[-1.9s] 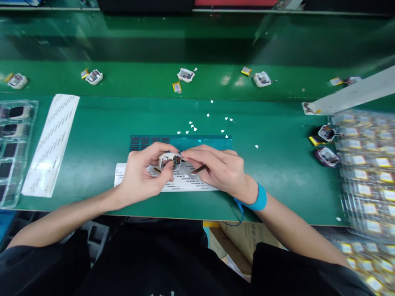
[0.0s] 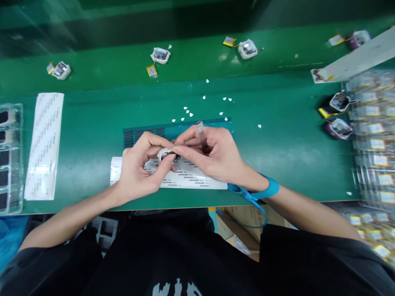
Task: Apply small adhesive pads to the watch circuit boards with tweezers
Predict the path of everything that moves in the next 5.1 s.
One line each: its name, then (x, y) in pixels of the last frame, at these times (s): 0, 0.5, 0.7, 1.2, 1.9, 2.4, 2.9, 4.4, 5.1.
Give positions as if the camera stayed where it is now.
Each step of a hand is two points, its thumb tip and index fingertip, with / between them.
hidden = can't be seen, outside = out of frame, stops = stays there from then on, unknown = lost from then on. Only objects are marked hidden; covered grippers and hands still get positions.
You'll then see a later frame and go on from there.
metal tweezers: (202, 136) (301, 161) (252, 173) (245, 176) (227, 151) (225, 152) (289, 148) (218, 139) (192, 166)
white watch case with battery: (167, 154) (189, 178) (189, 171) (189, 171) (180, 160) (180, 161) (175, 152) (145, 117) (150, 129)
left hand: (174, 157)/(170, 149) (190, 182)/(199, 177) (187, 172)/(199, 168) (188, 171)/(197, 166) (185, 174)/(194, 149) (181, 171)/(191, 149) (176, 153)/(185, 141) (150, 121)/(151, 125) (155, 131)/(147, 134)
right hand: (169, 152)/(175, 153) (325, 124)/(255, 160) (243, 168)/(232, 173) (237, 173)/(228, 176) (214, 144)/(199, 152) (211, 147)/(195, 156) (244, 143)/(222, 140) (198, 131)/(184, 125) (183, 161)/(169, 164)

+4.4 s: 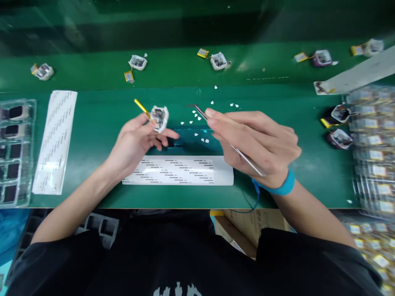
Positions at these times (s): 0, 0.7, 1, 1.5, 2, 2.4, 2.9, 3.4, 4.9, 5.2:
metal tweezers: (230, 141) (203, 166) (201, 173) (203, 172) (212, 167) (216, 161) (224, 145) (227, 147) (223, 172) (225, 161)
white watch case with battery: (159, 118) (161, 127) (161, 129) (166, 130) (167, 131) (168, 132) (169, 131) (169, 133) (165, 136) (167, 137)
left hand: (163, 122)/(164, 125) (166, 131)/(160, 134) (168, 133)/(159, 136) (170, 136)/(168, 123) (171, 137)/(169, 124) (172, 138)/(170, 126) (173, 136)/(170, 124) (173, 137)/(168, 129) (172, 140)/(162, 138) (172, 141)/(163, 138)
right hand: (210, 133)/(197, 127) (194, 161)/(181, 163) (190, 163)/(180, 159) (193, 164)/(181, 156) (195, 160)/(181, 155) (198, 156)/(183, 152) (200, 146)/(186, 143) (203, 146)/(188, 144) (198, 162)/(189, 163) (201, 158)/(187, 157)

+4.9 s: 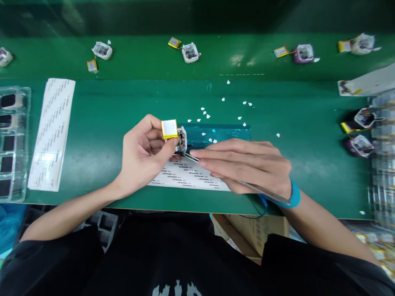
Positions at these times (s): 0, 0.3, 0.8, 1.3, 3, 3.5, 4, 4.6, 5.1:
metal tweezers: (238, 180) (242, 169) (244, 160) (252, 152) (195, 139) (195, 135) (229, 148) (208, 166) (224, 160)
white watch case with battery: (179, 140) (181, 141) (183, 138) (179, 136) (86, 63) stops
white watch case with battery: (102, 51) (102, 51) (102, 51) (102, 51) hidden (71, 64) hidden (189, 163) (196, 170)
left hand: (180, 140)/(169, 138) (180, 141)/(170, 138) (185, 143)/(184, 127) (182, 139)/(181, 126) unknown
right hand: (207, 166)/(199, 167) (211, 162)/(198, 162) (214, 157)/(196, 156) (218, 149)/(203, 146) (210, 150)/(194, 149) (209, 150)/(194, 145) (212, 146)/(206, 137) (212, 151)/(195, 153) (206, 151)/(200, 151)

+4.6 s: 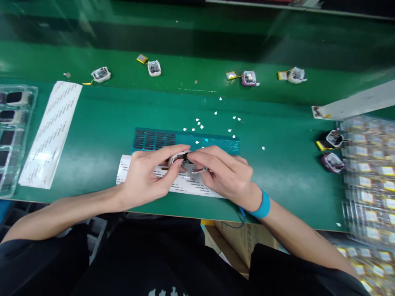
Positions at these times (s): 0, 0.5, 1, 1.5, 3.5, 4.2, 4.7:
metal tweezers: (199, 170) (213, 165) (212, 165) (200, 186) hidden (249, 178) (256, 177)
white watch case with battery: (178, 160) (183, 165) (178, 159) (181, 165) (183, 177) (186, 175) (185, 173)
left hand: (179, 160)/(190, 150) (184, 167)/(192, 163) (184, 162)/(187, 158) (186, 169)/(188, 167) (189, 176)/(193, 174) stops
right hand: (203, 157)/(187, 158) (198, 156)/(192, 156) (192, 164)/(190, 161) (201, 168)/(189, 157) unknown

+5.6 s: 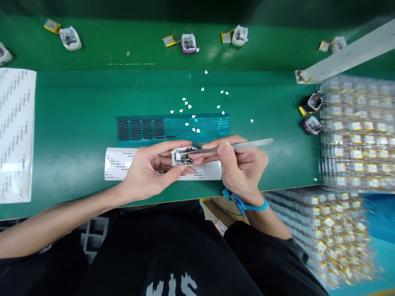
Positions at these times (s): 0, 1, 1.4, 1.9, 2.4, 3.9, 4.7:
metal tweezers: (228, 147) (203, 135) (207, 136) (230, 113) (193, 153) (178, 134) (218, 166)
white watch case with battery: (184, 156) (162, 128) (171, 146) (136, 101) (141, 110) (85, 47) (8, 36)
white watch case with battery: (70, 38) (70, 38) (70, 38) (70, 38) (70, 38) (70, 38) outside
left hand: (186, 167)/(193, 145) (162, 126)/(161, 125) (169, 146)/(169, 144) (142, 107)/(148, 110) (149, 113)/(145, 114) (111, 73)/(103, 57) (35, 29)/(11, 31)
right hand: (219, 142)/(202, 148) (195, 137)/(180, 140) (193, 139)/(181, 140) (212, 109)/(204, 92) (183, 148)/(169, 148) (187, 143)/(177, 138) (195, 138)/(183, 136)

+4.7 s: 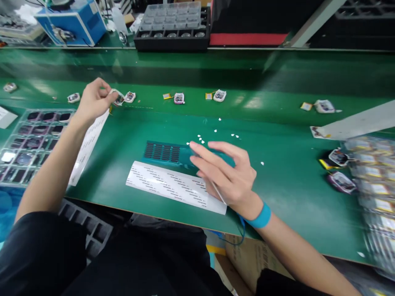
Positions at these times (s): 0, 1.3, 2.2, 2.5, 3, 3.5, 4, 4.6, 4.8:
metal tweezers: (216, 189) (204, 184) (203, 188) (204, 166) (201, 179) (204, 171) (200, 174) (189, 190) (184, 191)
white watch case with battery: (117, 97) (173, 161) (164, 161) (164, 161) (165, 161) (166, 163) (166, 156) (171, 161) (170, 162)
left hand: (127, 92)/(116, 92) (179, 171)/(185, 168) (180, 169)/(181, 166) (178, 167)/(181, 167) (177, 166)/(181, 168) (177, 168)/(182, 169) (178, 165)/(180, 160) (179, 173)/(176, 166) (178, 171)/(174, 168)
right hand: (201, 164)/(192, 161) (193, 167)/(187, 165) (190, 171)/(184, 167) (184, 166)/(186, 169) (191, 168)/(184, 167) (189, 169)/(182, 165) (191, 165)/(186, 159) (191, 176)/(183, 164) (187, 176)/(179, 161)

